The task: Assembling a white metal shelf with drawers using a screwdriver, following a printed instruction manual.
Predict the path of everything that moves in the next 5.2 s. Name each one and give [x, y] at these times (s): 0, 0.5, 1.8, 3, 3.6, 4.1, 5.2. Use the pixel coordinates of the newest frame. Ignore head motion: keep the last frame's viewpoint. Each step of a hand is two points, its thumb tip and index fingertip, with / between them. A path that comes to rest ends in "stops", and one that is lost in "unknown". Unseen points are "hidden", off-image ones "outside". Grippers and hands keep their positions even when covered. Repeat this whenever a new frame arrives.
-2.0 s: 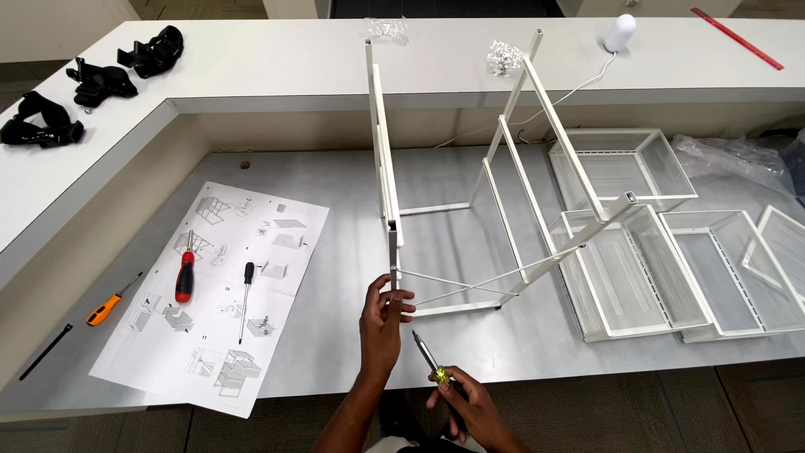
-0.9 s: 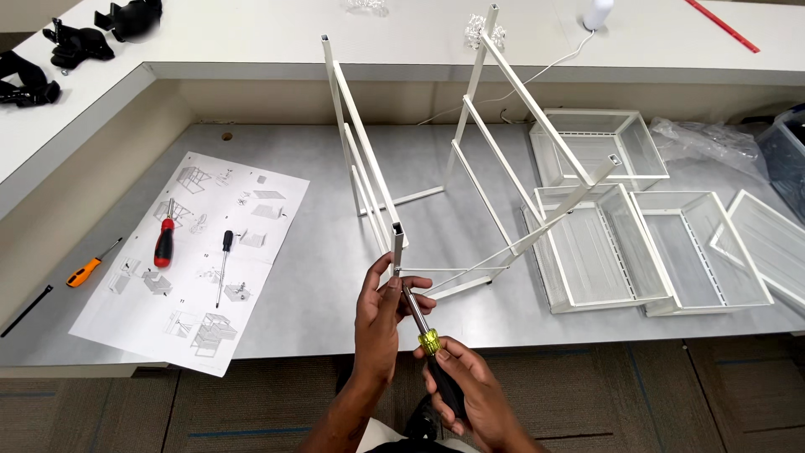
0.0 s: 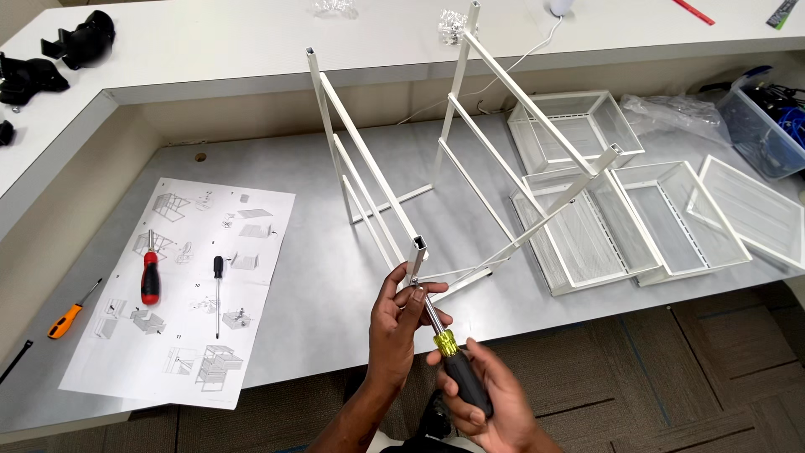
black and yellow screwdriver: [448, 346] [442, 335] [437, 327] [421, 328] stops
white metal shelf frame: [440, 176] [437, 165] [427, 146] [421, 143] stops
left hand: [420, 291]/[417, 266] [423, 290]/[411, 260] [414, 274]/[408, 247] [399, 266]/[403, 245] [397, 268]/[400, 242] stops
right hand: [468, 345]/[428, 358] [439, 347]/[428, 340] [471, 336]/[434, 344] [423, 353]/[425, 336] [422, 352]/[425, 340] [421, 352]/[418, 335] [433, 348]/[412, 346]

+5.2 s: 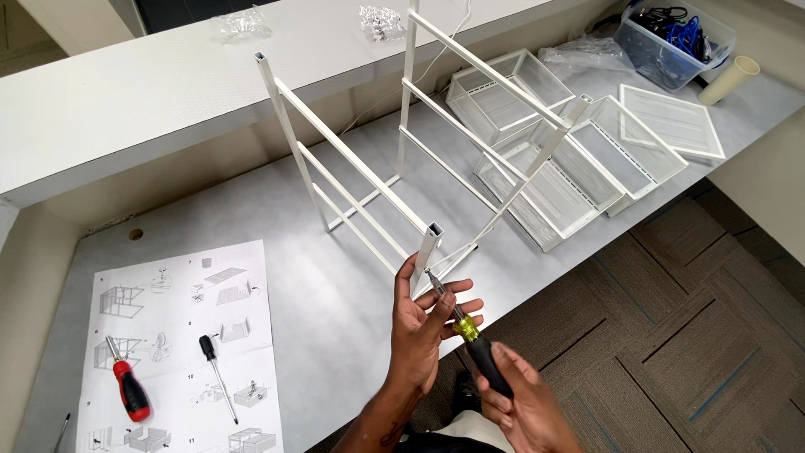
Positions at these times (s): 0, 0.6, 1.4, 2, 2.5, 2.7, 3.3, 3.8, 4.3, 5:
black and yellow screwdriver: [469, 332] [462, 330] [467, 325] [460, 322] [457, 324] [454, 323] [455, 321] [460, 313] stops
small silver screw: [428, 271] [424, 266] [422, 265] [420, 260] stops
left hand: [451, 294]/[423, 256] [445, 287]/[419, 250] [446, 282]/[415, 249] [444, 281]/[412, 247] [441, 280]/[410, 246] [438, 280]/[408, 245] [441, 272]/[413, 242] [421, 267]/[408, 241] [419, 258]/[423, 246] [418, 255]/[426, 248]
right hand: [495, 353]/[470, 358] [492, 355]/[464, 349] [471, 365]/[484, 344] [489, 353]/[461, 344] [482, 350]/[455, 343] [483, 347]/[448, 345] [462, 362]/[467, 327] [487, 334]/[468, 320] [485, 330]/[447, 342] [476, 338]/[471, 329]

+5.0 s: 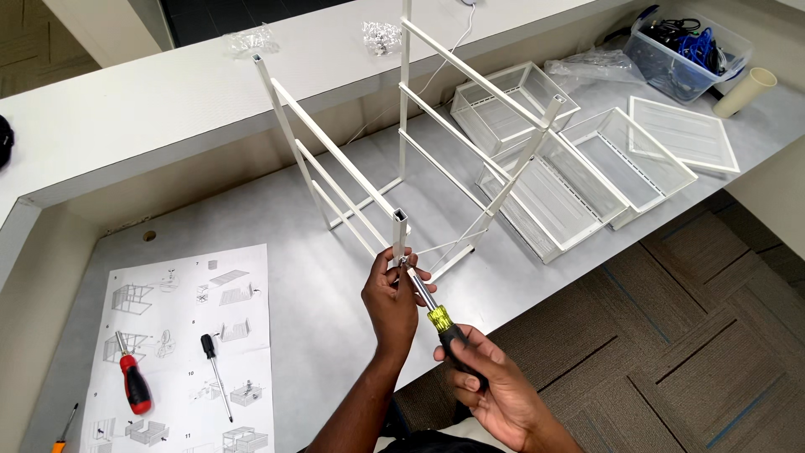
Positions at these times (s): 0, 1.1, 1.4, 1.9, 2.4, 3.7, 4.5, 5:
black and yellow screwdriver: [443, 322] [445, 319] [454, 317] [451, 317] [452, 317] [453, 311] [459, 322] [420, 355]
white metal shelf frame: [405, 151] [404, 149] [406, 150] [406, 150] [405, 151] [407, 152] [413, 154] [424, 156]
small silver screw: [405, 260] [405, 260] [408, 261] [407, 262] [407, 263] hidden [397, 299] [348, 353]
left hand: [403, 260]/[411, 254] [404, 262]/[413, 254] [408, 266]/[415, 255] [405, 265]/[415, 255] [405, 265]/[414, 255] [417, 259]/[412, 244] [396, 281]/[398, 261] [341, 335]/[347, 325]
right hand: [456, 344]/[454, 335] [469, 335]/[441, 330] [479, 329]/[457, 324] [475, 324]/[447, 326] [477, 321]/[443, 325] [467, 311]/[453, 310] [467, 326]/[458, 322] [427, 355]/[413, 356]

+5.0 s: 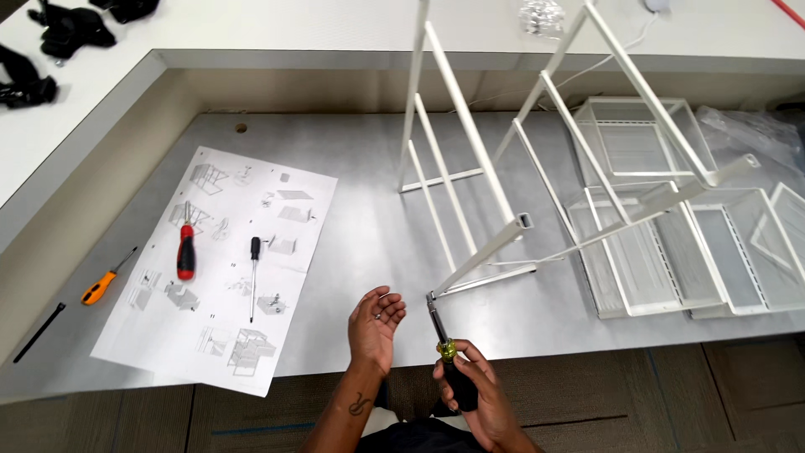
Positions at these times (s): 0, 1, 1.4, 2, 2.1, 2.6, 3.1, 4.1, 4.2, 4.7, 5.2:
black and yellow screwdriver: [448, 352] [399, 338] [396, 335] [438, 351] [448, 355] [483, 369] [471, 343] [464, 341] [463, 339] [464, 344] [470, 336]
white metal shelf frame: [535, 157] [535, 157] [535, 157] [535, 157] [535, 157] [535, 157] [530, 173] stops
small silver screw: [377, 316] hidden hidden [277, 292] stops
left hand: [379, 296]/[387, 290] [245, 301]/[267, 297] [254, 296]/[265, 295] [386, 312]/[394, 312] [404, 318]/[413, 321] [444, 309]/[442, 292] [452, 303]/[448, 283] [459, 305]/[451, 287] [460, 306]/[451, 287] [462, 309]/[452, 288] [459, 301]/[451, 285]
right hand: [455, 357]/[440, 349] [404, 340]/[397, 338] [401, 339]/[391, 335] [443, 355]/[433, 350] [454, 361]/[445, 356] [492, 373]/[477, 367] [475, 345]/[468, 348] [471, 338]/[455, 357] [471, 338]/[455, 357] [455, 350]/[473, 360] [469, 342]/[465, 345]

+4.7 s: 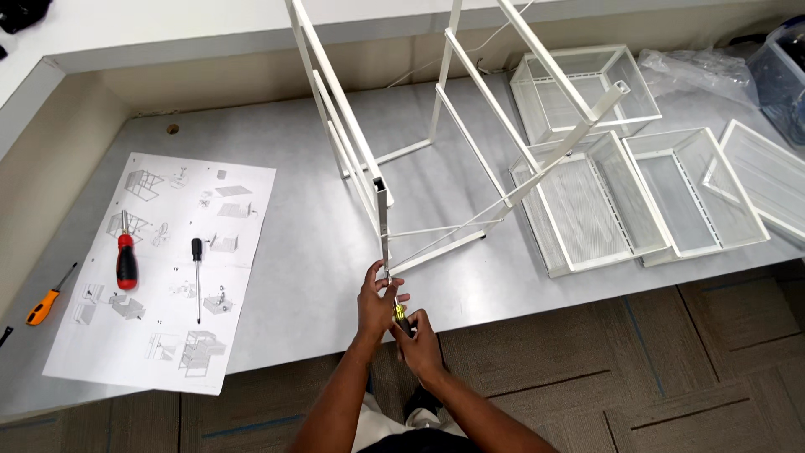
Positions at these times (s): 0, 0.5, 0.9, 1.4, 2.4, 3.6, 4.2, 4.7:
right hand: [391, 322]/[410, 330] [404, 312]/[403, 316] [401, 315]/[398, 323] [398, 318]/[411, 319] [415, 313]/[401, 321] [411, 313]/[403, 322] [416, 309]/[399, 321] [411, 315]/[405, 319]

